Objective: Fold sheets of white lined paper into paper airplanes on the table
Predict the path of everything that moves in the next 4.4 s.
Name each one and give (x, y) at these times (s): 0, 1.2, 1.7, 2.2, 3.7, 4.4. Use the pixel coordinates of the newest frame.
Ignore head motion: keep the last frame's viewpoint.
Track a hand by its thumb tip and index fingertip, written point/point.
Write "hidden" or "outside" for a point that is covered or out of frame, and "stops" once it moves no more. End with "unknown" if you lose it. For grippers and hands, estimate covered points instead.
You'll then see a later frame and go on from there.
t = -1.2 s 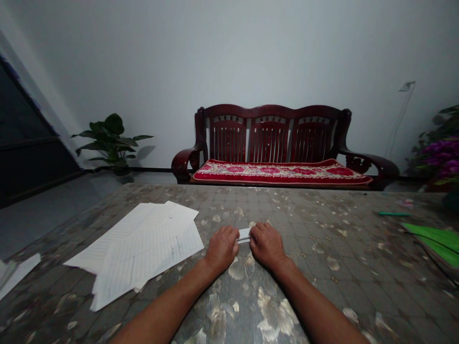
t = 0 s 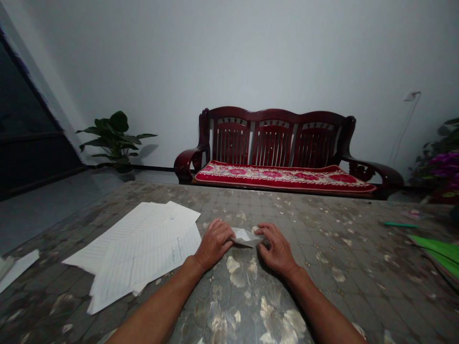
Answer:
small folded white paper model: (245, 238) (250, 241) (248, 249) (249, 245) (250, 229) (295, 210)
left hand: (231, 239)/(234, 239) (246, 248)/(248, 246) (244, 235)/(246, 236) (241, 233)/(245, 231) (240, 219)/(240, 225) (241, 247)/(246, 243)
right hand: (265, 246)/(256, 234) (266, 241)/(259, 241) (268, 240)/(257, 237) (269, 238)/(261, 224) (260, 246)/(258, 242) (305, 224)/(303, 223)

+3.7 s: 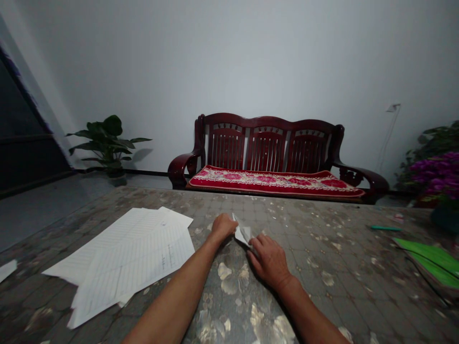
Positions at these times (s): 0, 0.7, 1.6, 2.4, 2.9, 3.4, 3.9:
small folded white paper model: (242, 235) (287, 215) stops
left hand: (233, 225)/(233, 231) (233, 253)/(238, 249) (234, 257)/(240, 258) stops
right hand: (252, 252)/(251, 248) (297, 229)/(295, 228) (299, 227)/(299, 223) stops

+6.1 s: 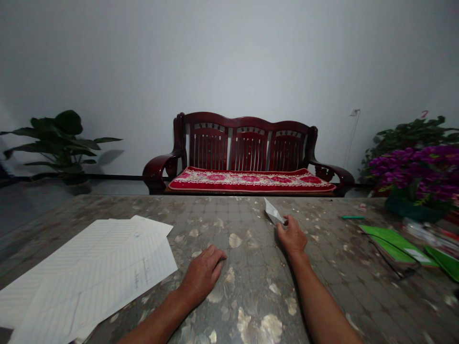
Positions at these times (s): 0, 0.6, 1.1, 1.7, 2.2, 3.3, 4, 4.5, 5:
stack of white lined paper: (87, 274) (87, 274) (96, 276) (86, 299) hidden (64, 282) (64, 281) (72, 280) (69, 281)
left hand: (220, 262)/(226, 262) (207, 255)/(214, 255) (103, 277)/(103, 257) (108, 266)/(93, 281) unknown
right hand: (280, 224)/(283, 217) (262, 230)/(256, 225) (213, 253)/(211, 248) (171, 251)/(176, 236) (191, 244)/(190, 243) (166, 234)/(168, 230) stops

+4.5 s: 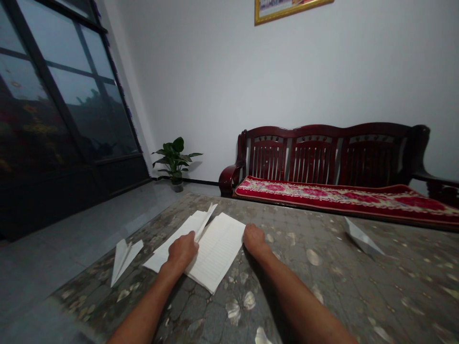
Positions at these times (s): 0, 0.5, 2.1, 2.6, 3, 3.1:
stack of white lined paper: (202, 247) (200, 248) hidden (190, 242) stops
white lined paper sheet: hidden hidden hidden (260, 241) (263, 251) (268, 248)
right hand: (246, 234)/(246, 230) (247, 232)/(247, 231) (263, 244)/(257, 241) (281, 230)/(268, 234) (282, 240)/(280, 230) (288, 238)/(286, 230)

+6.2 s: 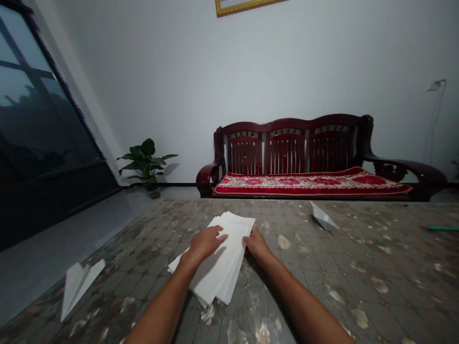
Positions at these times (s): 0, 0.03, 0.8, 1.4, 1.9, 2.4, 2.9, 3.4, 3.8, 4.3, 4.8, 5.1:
stack of white lined paper: (217, 261) (217, 261) (217, 263) (216, 263) (216, 263) (216, 263) (216, 263) (211, 258) (203, 254) (188, 251) stops
white lined paper sheet: (221, 256) (220, 256) (214, 262) (215, 262) (215, 259) (220, 266) (237, 265) (265, 234) (268, 233) (273, 239) (274, 244) (272, 247)
left hand: (224, 239)/(221, 234) (218, 234)/(216, 229) (198, 246)/(197, 244) (202, 244)/(199, 242) (205, 238)/(201, 234) (211, 234)/(212, 238) (211, 238)/(213, 238) (241, 277)/(246, 260) (221, 270)/(233, 251) (229, 266)/(234, 240) (242, 254)/(253, 248) (241, 257)/(252, 250)
right hand: (241, 238)/(240, 226) (243, 239)/(242, 226) (238, 240)/(239, 231) (237, 238)/(234, 238) (234, 240)/(230, 240) (241, 232)/(238, 222) (266, 231)/(266, 238) (294, 229)/(289, 233) (299, 231)/(295, 232) (301, 242)/(303, 232) (307, 250)/(300, 244) (316, 250)/(306, 240)

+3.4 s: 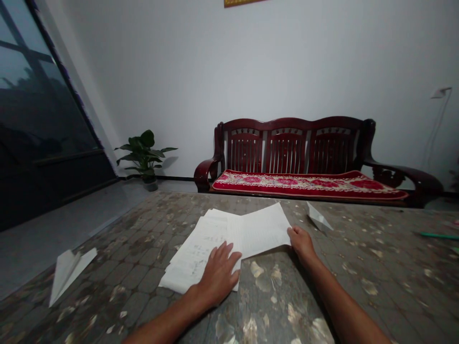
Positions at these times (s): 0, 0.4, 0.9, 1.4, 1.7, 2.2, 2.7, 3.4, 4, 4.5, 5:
stack of white lined paper: (203, 252) (196, 248) (181, 244) stops
white lined paper sheet: (260, 231) (262, 231) (267, 237) (268, 242) (266, 245) (267, 247) (267, 247) (265, 244) (267, 241) (266, 245) (266, 246)
left hand: (233, 272)/(239, 256) (214, 264)/(226, 247) (221, 261)/(228, 235) (235, 250)/(246, 245) (234, 253)/(245, 247) (234, 253)/(243, 247) (234, 252)/(244, 246) (240, 256)/(246, 256) (239, 240)/(237, 244) (236, 244)/(233, 246) unknown
right hand: (288, 228)/(284, 232) (293, 230)/(289, 231) (295, 241)/(297, 231) (300, 249)/(293, 243) (309, 250)/(300, 240) (314, 258)/(298, 244) (315, 263)/(294, 246) (299, 262)/(289, 255) (299, 245)/(301, 253) stops

